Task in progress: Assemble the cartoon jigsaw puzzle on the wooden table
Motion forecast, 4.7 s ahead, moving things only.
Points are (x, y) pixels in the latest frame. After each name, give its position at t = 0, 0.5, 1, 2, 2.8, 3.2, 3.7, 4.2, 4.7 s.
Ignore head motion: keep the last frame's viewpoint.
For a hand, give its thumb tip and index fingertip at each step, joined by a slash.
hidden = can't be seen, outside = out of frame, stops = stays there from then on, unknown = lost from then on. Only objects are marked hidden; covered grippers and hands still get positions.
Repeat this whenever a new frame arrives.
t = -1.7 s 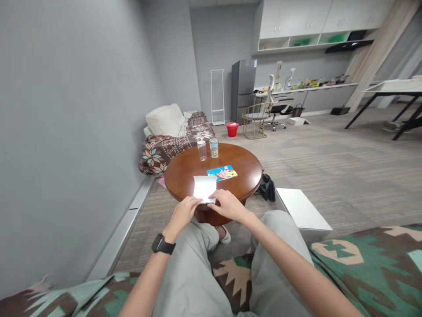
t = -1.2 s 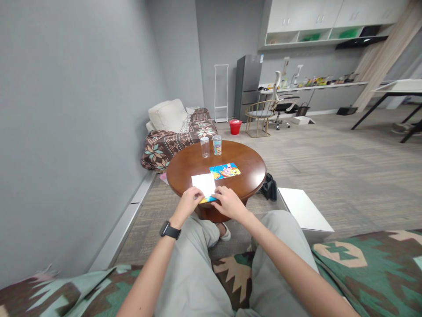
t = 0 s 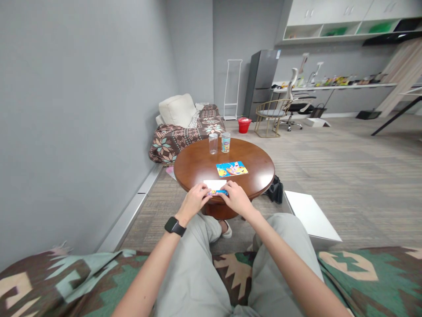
cartoon reference picture sheet: (216, 188) (215, 187) (214, 188) (233, 173) (239, 181) hidden hidden hidden (225, 145)
clear plastic jar: (213, 144) (213, 144) (213, 144) (213, 144) (208, 152) (210, 162) stops
round silver jar lid: (213, 136) (213, 136) (213, 136) (213, 136) (208, 143) (210, 151) (228, 137) (244, 155) (244, 154)
left hand: (211, 194)/(212, 192) (211, 193)/(210, 189) (210, 188)/(210, 186) (225, 177)/(223, 172) (214, 154)/(208, 150) (216, 166)/(210, 158) (216, 166)/(210, 158) (216, 167)/(210, 159) (218, 170)/(212, 161)
right hand: (218, 193)/(220, 193) (220, 191)/(222, 190) (220, 183)/(223, 186) (235, 173)/(234, 171) (242, 176)/(243, 174) (207, 153)/(214, 150) (223, 147)/(225, 140) (241, 157)/(246, 154) (225, 139)/(221, 131)

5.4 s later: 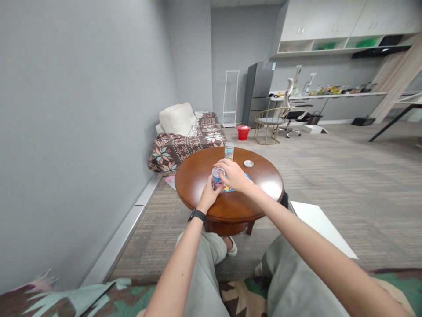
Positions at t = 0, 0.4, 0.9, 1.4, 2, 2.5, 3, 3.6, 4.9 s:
left hand: (225, 186)/(219, 176) (225, 186)/(219, 178) (225, 186)/(219, 177) (225, 185)/(219, 175) (214, 183)/(202, 173) (228, 184)/(233, 180) (229, 185)/(229, 178) (231, 182)/(229, 177) (232, 180)/(232, 178)
right hand: (217, 173)/(213, 170) (213, 175)/(218, 177) (214, 171)/(212, 167) unknown

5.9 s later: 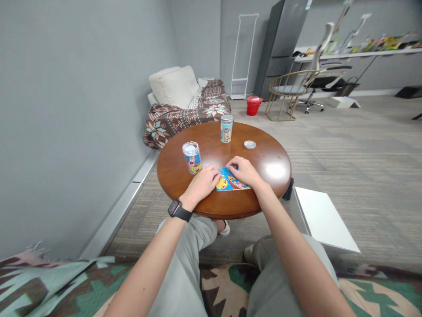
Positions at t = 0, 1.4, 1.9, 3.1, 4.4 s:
left hand: (221, 175)/(221, 180) (218, 171)/(222, 173) (222, 176)/(222, 173) (220, 171)/(220, 168) (224, 171)/(225, 169)
right hand: (228, 167)/(226, 170) (233, 178)/(235, 178) (230, 172)/(229, 168) (226, 171)/(226, 171) (228, 176)/(225, 171)

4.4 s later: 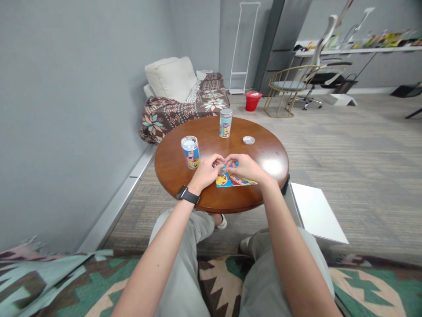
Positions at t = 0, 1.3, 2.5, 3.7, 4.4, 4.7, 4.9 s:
right hand: (226, 171)/(224, 167) (244, 156)/(240, 157) (228, 169)/(225, 165) (228, 172)/(228, 169) (231, 169)/(228, 167) (231, 169)/(227, 166) (230, 168)/(227, 163)

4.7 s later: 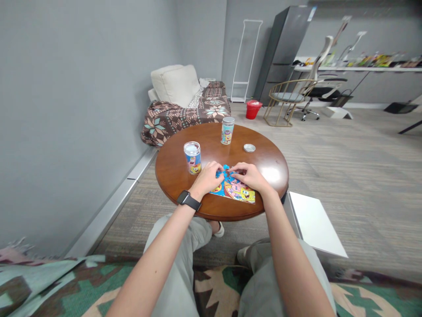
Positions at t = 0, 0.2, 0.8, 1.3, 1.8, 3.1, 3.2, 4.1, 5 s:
left hand: (221, 175)/(223, 173) (226, 174)/(227, 172) (225, 170)/(225, 173) (222, 170)/(222, 173) (224, 179)/(226, 177) (232, 183)/(230, 182) (230, 180)/(230, 181) (230, 178)/(230, 177) (222, 173)/(222, 176)
right hand: (232, 176)/(228, 173) (231, 175)/(229, 170) (229, 176)/(227, 176) (230, 173)/(228, 170) (237, 167)/(231, 164) (235, 182)/(234, 181) (235, 181)/(233, 181) (236, 180)/(235, 177) (241, 172)/(239, 171)

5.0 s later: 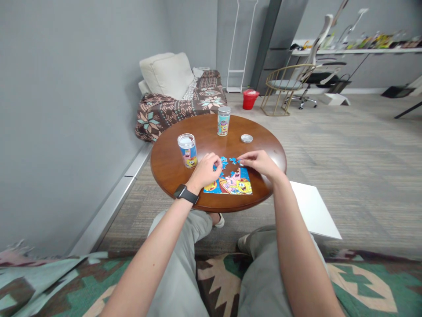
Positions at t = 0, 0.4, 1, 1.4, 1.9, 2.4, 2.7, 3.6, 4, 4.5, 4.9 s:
cartoon jigsaw puzzle: (229, 181) (229, 181) (229, 181) (229, 181) (229, 181) (229, 181) (229, 181) (229, 181) (229, 181) (229, 181) (221, 178)
left hand: (219, 165)/(219, 168) (220, 166)/(221, 165) (223, 168)/(222, 169) (233, 164)/(232, 165) (233, 165)/(234, 164) (231, 164)/(235, 164) (230, 163)/(234, 163) (215, 163)/(224, 168) (216, 163)/(226, 165) (216, 159)/(226, 163) (212, 187)/(212, 179)
right hand: (239, 164)/(236, 162) (241, 169)/(241, 166) (237, 168)/(237, 167) (238, 166)/(233, 165) (237, 167)/(236, 163) (238, 167)/(241, 158) (243, 157)/(246, 152) (252, 165)/(240, 163) (244, 166)/(231, 161) (238, 167)/(230, 165) (216, 193)/(216, 176)

